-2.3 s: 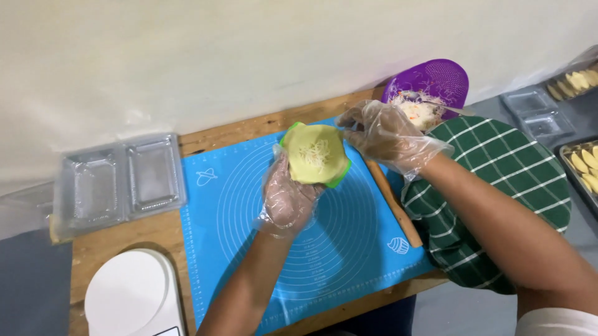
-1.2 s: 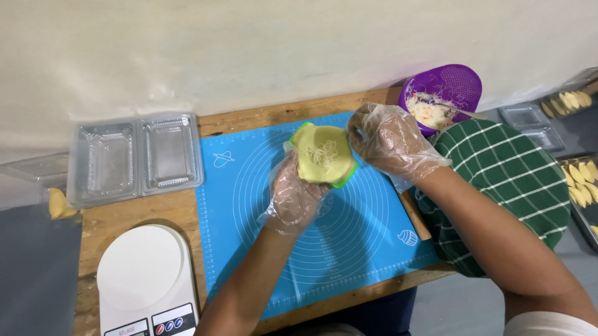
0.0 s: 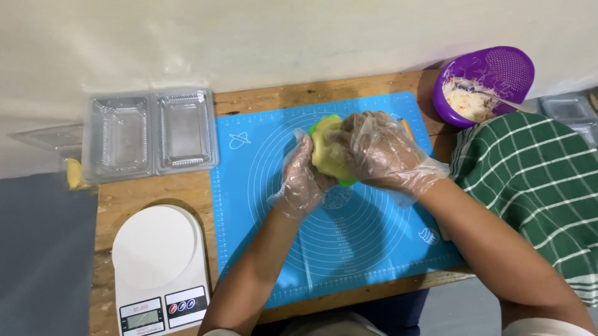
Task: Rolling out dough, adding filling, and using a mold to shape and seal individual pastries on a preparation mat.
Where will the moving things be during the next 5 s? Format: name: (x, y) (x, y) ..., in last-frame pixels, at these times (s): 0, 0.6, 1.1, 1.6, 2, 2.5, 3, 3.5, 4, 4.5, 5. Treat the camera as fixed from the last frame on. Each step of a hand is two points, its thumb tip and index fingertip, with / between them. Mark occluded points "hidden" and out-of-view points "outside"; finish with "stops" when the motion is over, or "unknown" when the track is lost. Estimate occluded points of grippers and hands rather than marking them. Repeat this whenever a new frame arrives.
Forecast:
green plastic pastry mold: (336, 152) (328, 152) (323, 152) (319, 151) (315, 149) (317, 145) stops
round dough wrapper with filling: (333, 149) (325, 148) (320, 147) (317, 147) (313, 146) (315, 141) stops
left hand: (305, 126)/(332, 129) (293, 126)/(320, 127) (285, 125)/(312, 125) (289, 125)/(313, 126) (284, 124)/(310, 126) (283, 118)/(312, 123) (285, 116)/(306, 119) (287, 120)/(310, 122) (288, 125)/(312, 125) (286, 119)/(310, 121) (283, 117)/(310, 120)
right hand: (339, 150)/(339, 154) (343, 153)/(337, 153) (350, 157)/(344, 159) (342, 146)/(330, 143) (338, 158)/(330, 154) (353, 142)/(340, 145) (341, 148)/(332, 146) (344, 140)/(334, 143) (331, 128)/(328, 128) (347, 146)/(337, 140) (338, 148)/(334, 142)

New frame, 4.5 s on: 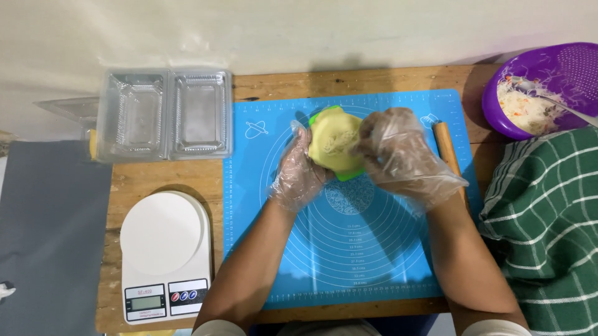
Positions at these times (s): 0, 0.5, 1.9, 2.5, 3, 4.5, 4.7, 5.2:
green plastic pastry mold: (336, 146) (336, 147) (337, 147) (337, 145) (340, 145) (336, 141) (332, 138) (327, 134)
right hand: (372, 152)/(361, 144) (361, 154)/(356, 146) (351, 139)/(356, 135) (365, 148)/(360, 143) (383, 141)/(377, 130) (372, 134)/(370, 131) (364, 145)/(366, 141) (341, 159)/(342, 151)

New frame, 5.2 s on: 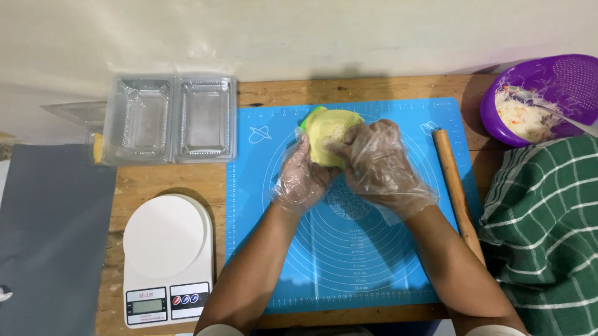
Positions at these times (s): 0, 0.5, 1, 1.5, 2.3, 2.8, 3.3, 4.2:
left hand: (305, 123)/(326, 125) (305, 124)/(325, 123) (296, 125)/(315, 115) (318, 125)/(316, 119) (317, 126)/(316, 120) (307, 129)/(311, 128) (312, 128)/(312, 115) (343, 153)/(299, 112)
right hand: (342, 164)/(344, 157) (355, 151)/(349, 150) (346, 135)/(352, 126) (353, 127)/(364, 99) (344, 136)/(348, 109) (353, 125)/(364, 108) (348, 129)/(351, 120) (336, 121)/(338, 123)

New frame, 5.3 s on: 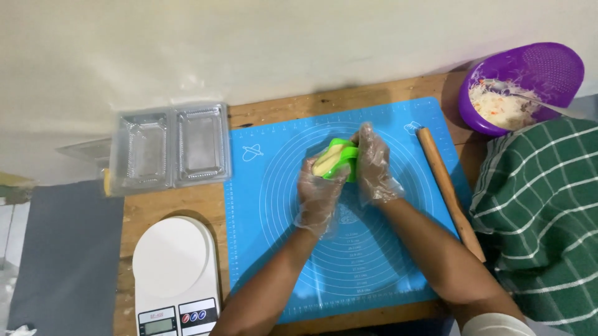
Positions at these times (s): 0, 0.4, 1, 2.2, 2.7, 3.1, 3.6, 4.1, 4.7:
green plastic pastry mold: (337, 160) (332, 165) (330, 166) (329, 184) (324, 181) (326, 175) (329, 189) (324, 177) (330, 192)
left hand: (359, 167)/(330, 152) (345, 165)/(332, 150) (337, 160)/(321, 162) (314, 161)/(317, 180) (307, 160)/(306, 169) (313, 162)/(307, 156) (320, 165)/(317, 175) (306, 160)/(308, 177) (314, 165)/(314, 180)
right hand: (367, 125)/(346, 143) (341, 146)/(347, 150) (347, 140)/(349, 149) (323, 161)/(329, 169) (320, 159)/(333, 167) (346, 164)/(350, 169) (343, 149)/(346, 157) (326, 154)/(333, 162) (316, 176)/(320, 180)

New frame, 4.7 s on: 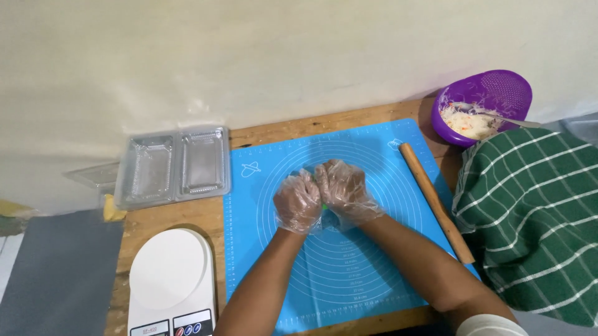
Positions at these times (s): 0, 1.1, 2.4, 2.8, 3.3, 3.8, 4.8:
green plastic pastry mold: (322, 200) (321, 198) (311, 185) (314, 181) (317, 162) (307, 165) (312, 168)
round dough wrapper with filling: hidden hidden (306, 175) (312, 170) (306, 158) hidden hidden
left hand: (307, 176)/(307, 189) (310, 170)/(311, 183) (290, 170)/(292, 186) (291, 166)/(297, 169) (332, 169)/(316, 150) (321, 171)/(305, 157) (320, 170)/(306, 155)
right hand: (309, 184)/(313, 189) (314, 164)/(324, 173) (312, 169)/(326, 176) (324, 156)/(331, 170) (342, 142)/(334, 154) (308, 170)/(312, 160) (319, 160)/(316, 152)

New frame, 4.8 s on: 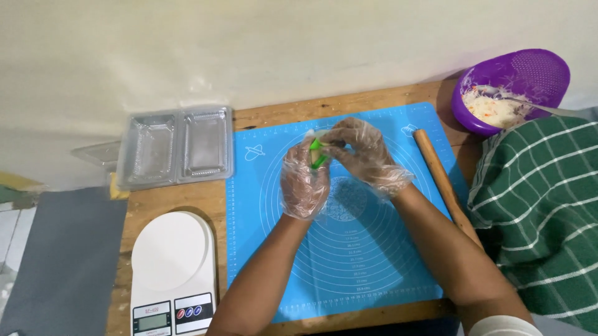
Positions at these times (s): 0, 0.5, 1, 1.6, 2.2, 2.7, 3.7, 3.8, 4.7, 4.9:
green plastic pastry mold: (318, 154) (317, 146) (305, 145) (293, 140) (291, 138) (325, 154) (366, 186) stops
scrap of trimmed dough: hidden (338, 131) (326, 140) (319, 150) (317, 154) (367, 125) (450, 253) (464, 275) hidden hidden
left hand: (326, 156)/(312, 139) (327, 151)/(309, 130) (302, 139)/(303, 126) (284, 138)/(288, 129) (281, 142)/(284, 133) (322, 146)/(306, 131) (373, 173)/(378, 156) (399, 188)/(404, 175) (590, 286)/(522, 243) outside/(540, 232)
right hand: (326, 145)/(323, 137) (347, 123)/(344, 116) (336, 140)/(334, 124) (322, 153)/(322, 138) (313, 157)/(317, 144) (353, 124)/(362, 118) (458, 229)/(446, 204) (466, 263)/(456, 250) (493, 302)/(484, 293) (498, 296)/(490, 286)

